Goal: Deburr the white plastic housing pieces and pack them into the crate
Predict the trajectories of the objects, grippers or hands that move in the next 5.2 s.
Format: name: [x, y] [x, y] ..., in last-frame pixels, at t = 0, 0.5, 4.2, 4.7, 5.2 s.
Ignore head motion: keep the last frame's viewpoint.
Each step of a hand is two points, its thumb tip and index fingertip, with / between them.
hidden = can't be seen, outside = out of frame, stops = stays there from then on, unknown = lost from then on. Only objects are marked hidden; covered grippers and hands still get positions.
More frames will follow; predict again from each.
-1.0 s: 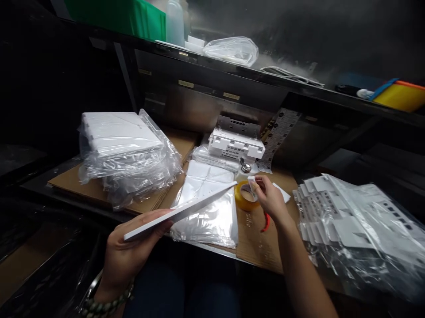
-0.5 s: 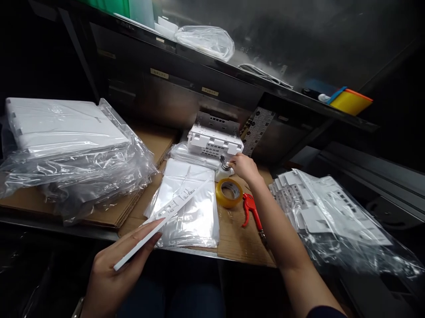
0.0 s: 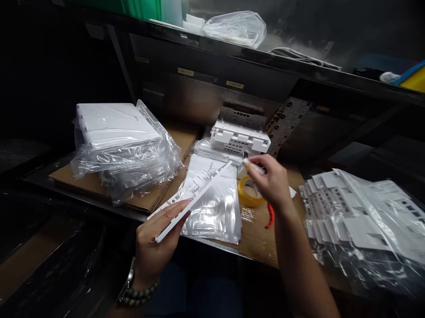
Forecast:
white plastic housing panel: [193, 194] [197, 199] hidden hidden [193, 224]
small white sponge piece: [252, 167] [207, 229] [251, 213] [302, 193] [265, 207]
left hand: [186, 215]/[190, 205] [185, 225]/[195, 213] unknown
right hand: [245, 166]/[244, 166] [197, 223]/[194, 218] [246, 198]/[242, 197] [286, 184]/[288, 179] [258, 208]/[256, 201]

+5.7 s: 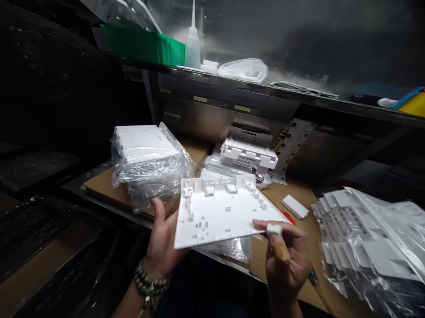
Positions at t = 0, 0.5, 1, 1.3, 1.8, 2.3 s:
white plastic housing panel: [226, 212] [211, 215] [206, 214] [186, 214] [185, 230] [192, 241]
small white sponge piece: [274, 231] [213, 272] [204, 259] [258, 233] [265, 215] [252, 203]
left hand: [167, 198]/[192, 187] [193, 192]/[215, 187] [182, 196]/[204, 188] [154, 193]/[173, 186] [153, 208]/[173, 191] [159, 213]/[173, 193]
right hand: [272, 231]/[270, 227] [205, 265]/[201, 255] [212, 257]/[209, 253] [262, 236]/[258, 230] [265, 217]/[262, 212] [253, 201]/[250, 198]

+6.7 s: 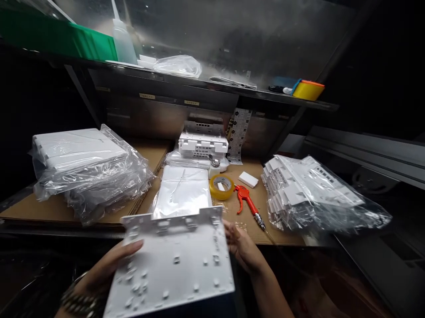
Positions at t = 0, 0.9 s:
white plastic housing panel: [173, 261] [258, 236]
left hand: [144, 242]/[149, 234] [184, 214]/[180, 206]
right hand: [228, 220]/[217, 222] [290, 237]/[278, 230]

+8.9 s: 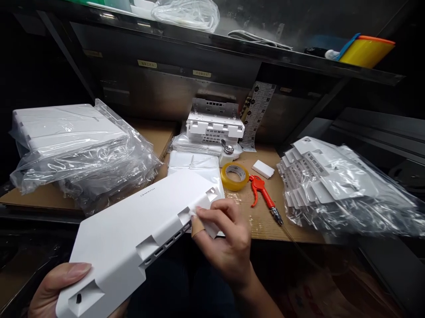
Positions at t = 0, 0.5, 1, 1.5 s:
small white sponge piece: [207, 224] [209, 223] [188, 232] [190, 224]
right hand: [199, 219]/[195, 214] [206, 226]/[206, 215] [183, 230]/[179, 223] [187, 221]/[182, 216]

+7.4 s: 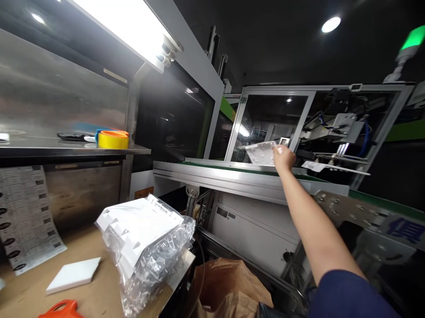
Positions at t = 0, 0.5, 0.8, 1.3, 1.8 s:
right hand: [271, 148]/[274, 148] outside unknown

